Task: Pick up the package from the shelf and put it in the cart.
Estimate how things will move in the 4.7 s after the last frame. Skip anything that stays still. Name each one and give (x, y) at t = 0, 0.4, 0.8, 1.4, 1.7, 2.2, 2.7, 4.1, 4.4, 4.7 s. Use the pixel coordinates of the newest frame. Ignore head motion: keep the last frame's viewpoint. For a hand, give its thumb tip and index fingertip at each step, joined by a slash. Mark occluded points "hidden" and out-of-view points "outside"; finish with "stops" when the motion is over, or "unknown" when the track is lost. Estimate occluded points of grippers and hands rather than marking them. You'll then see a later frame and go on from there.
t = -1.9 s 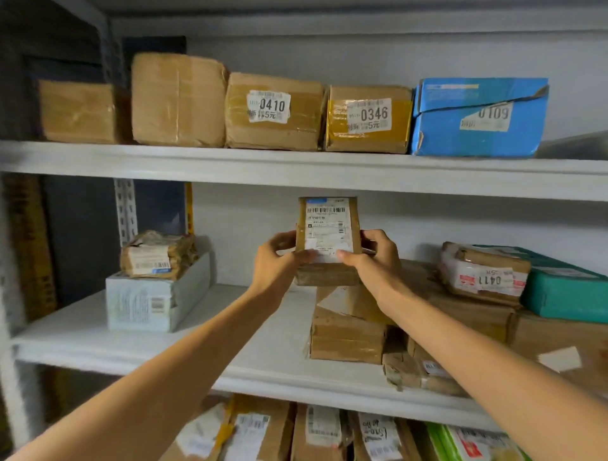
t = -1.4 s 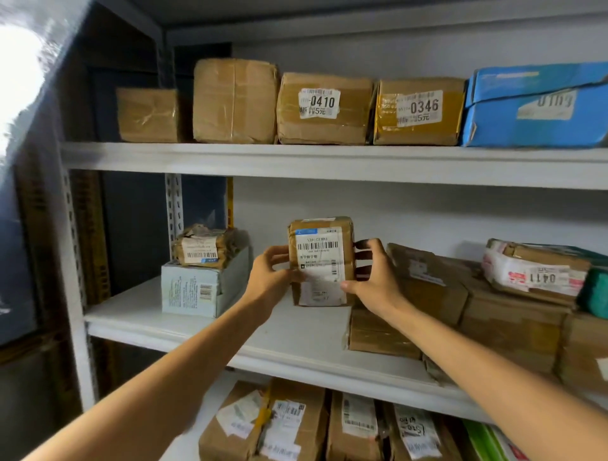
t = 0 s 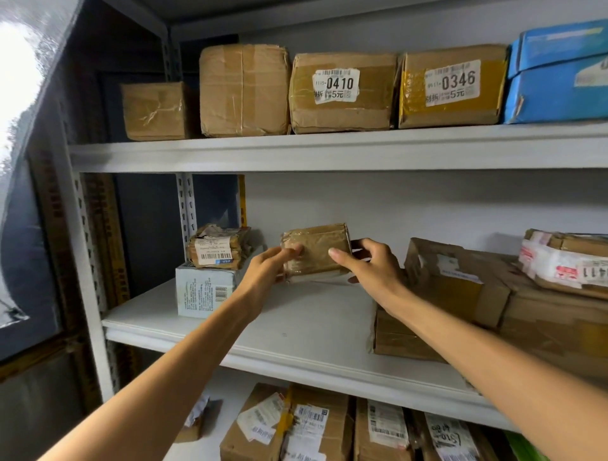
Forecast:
small brown box with white and blue label: (316, 252) (283, 296) (263, 294) (273, 296) stops
long brown box with yellow tape and torn label: (456, 280) (456, 280) (456, 280) (456, 280) (456, 280) (449, 281) (428, 276) (438, 240) (483, 248) outside
left hand: (297, 246)/(302, 250) (269, 306)/(269, 283) (249, 308)/(247, 286) (317, 286)/(318, 267) (395, 282)/(394, 263) (456, 269)/(438, 264) (410, 290)/(393, 270) (400, 292)/(398, 250) (437, 310)/(436, 262) (553, 360)/(553, 294)
right hand: (330, 250)/(339, 247) (294, 297)/(311, 289) (273, 292)/(288, 287) (340, 299)/(342, 280) (438, 282)/(436, 266) (484, 306)/(501, 301) (458, 269)/(476, 262) (440, 301)/(480, 231) (482, 320)/(535, 242) outside

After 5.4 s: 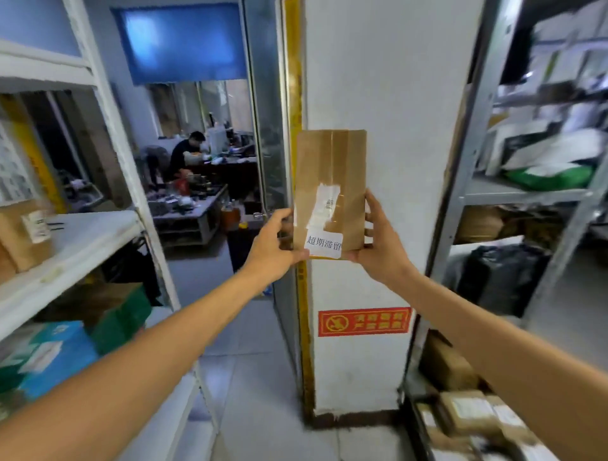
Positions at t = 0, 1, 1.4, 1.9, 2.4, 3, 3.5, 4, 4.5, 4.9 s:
long brown box with yellow tape and torn label: (330, 194) (599, 257) (602, 322) (544, 405) (483, 455) outside outside (476, 458) stops
left hand: (311, 252)/(299, 210) (555, 278)/(562, 260) (556, 330)/(566, 319) (519, 401)/(518, 392) (464, 443)/(474, 439) (451, 450)/(458, 448) (457, 453)/(466, 452) (471, 443)/(483, 441) (556, 381)/(571, 384) outside
right hand: (338, 254)/(363, 192) (575, 295)/outside (581, 348)/outside (538, 420)/(562, 425) outside outside outside (481, 460)/outside (565, 405)/(583, 404) outside

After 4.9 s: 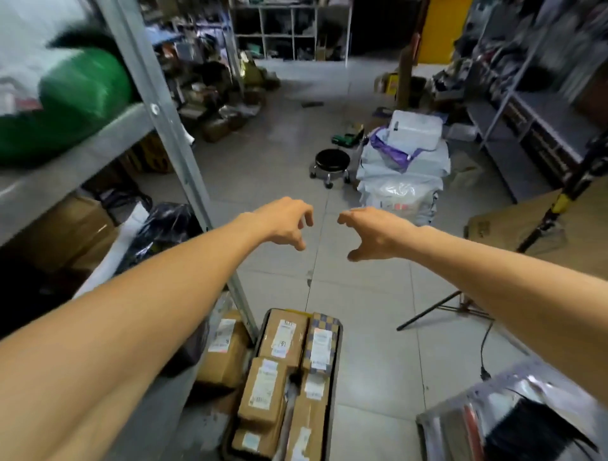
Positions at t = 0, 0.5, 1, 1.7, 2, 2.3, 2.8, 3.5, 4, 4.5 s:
left hand: (304, 248)/(310, 225) (196, 262)/(198, 228) outside unknown
right hand: (347, 255)/(340, 219) (254, 261)/(244, 204) outside unknown

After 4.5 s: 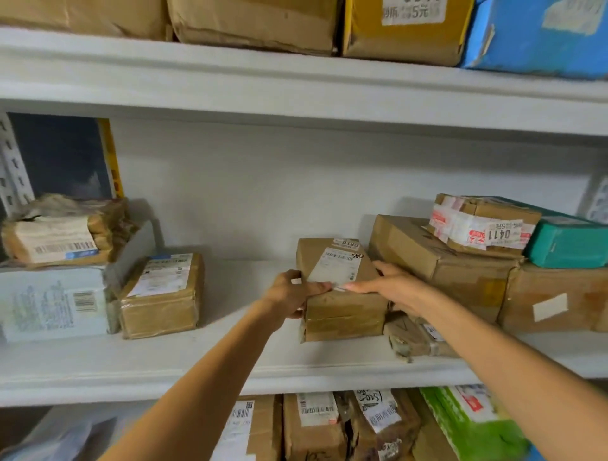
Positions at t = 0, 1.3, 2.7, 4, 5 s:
brown box with slanted white label: (340, 288) (311, 269) (316, 260) (260, 288) (253, 281)
left hand: (332, 286)/(312, 276) (298, 312)/(266, 265) (278, 242)/(271, 251) (234, 311)/(238, 275) (472, 292)/(459, 266)
right hand: (341, 293)/(353, 273) (347, 317)/(367, 271) (335, 274)/(354, 258) (280, 327)/(293, 273) (571, 330)/(586, 278)

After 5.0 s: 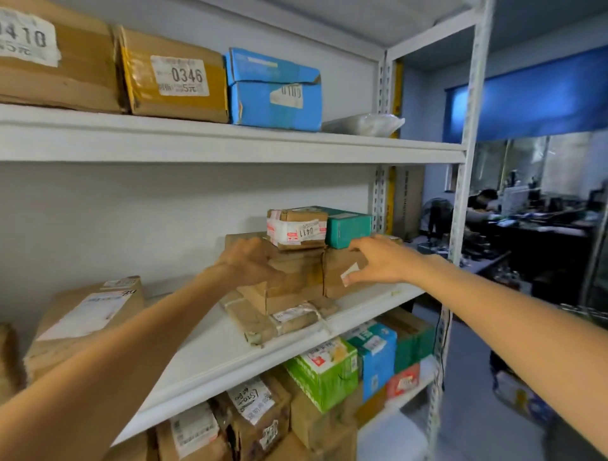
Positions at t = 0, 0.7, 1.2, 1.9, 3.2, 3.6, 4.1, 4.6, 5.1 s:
small box with red and white tape, marked 0411: (296, 228) (296, 228) (296, 227) (294, 233) (478, 303) outside hidden hidden hidden
left hand: (286, 276)/(278, 260) (296, 234)/(273, 211) (298, 231)/(284, 217) (288, 221)/(288, 226) (456, 330)/(449, 277) outside unknown
right hand: (339, 281)/(346, 248) (323, 227)/(330, 214) (305, 225)/(307, 218) (299, 223)/(301, 221) (494, 349)/(489, 278) outside unknown

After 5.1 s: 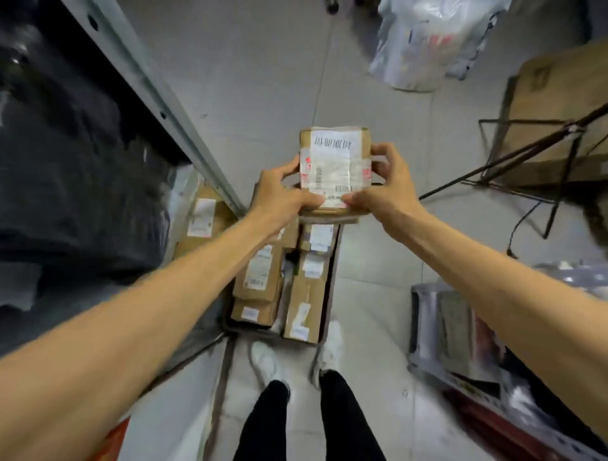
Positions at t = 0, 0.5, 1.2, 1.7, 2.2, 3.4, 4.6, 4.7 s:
small box with red and white tape, marked 0411: (334, 174) (316, 267) (314, 271) (314, 270) (320, 267) hidden hidden hidden
left hand: (323, 204)/(308, 158) (310, 285)/(303, 258) (310, 286)/(305, 262) (305, 284)/(300, 261) (318, 224)/(324, 204) unknown
right hand: (344, 199)/(363, 156) (322, 282)/(332, 261) (315, 282)/(327, 266) (317, 282)/(330, 270) (339, 246)/(340, 212) unknown

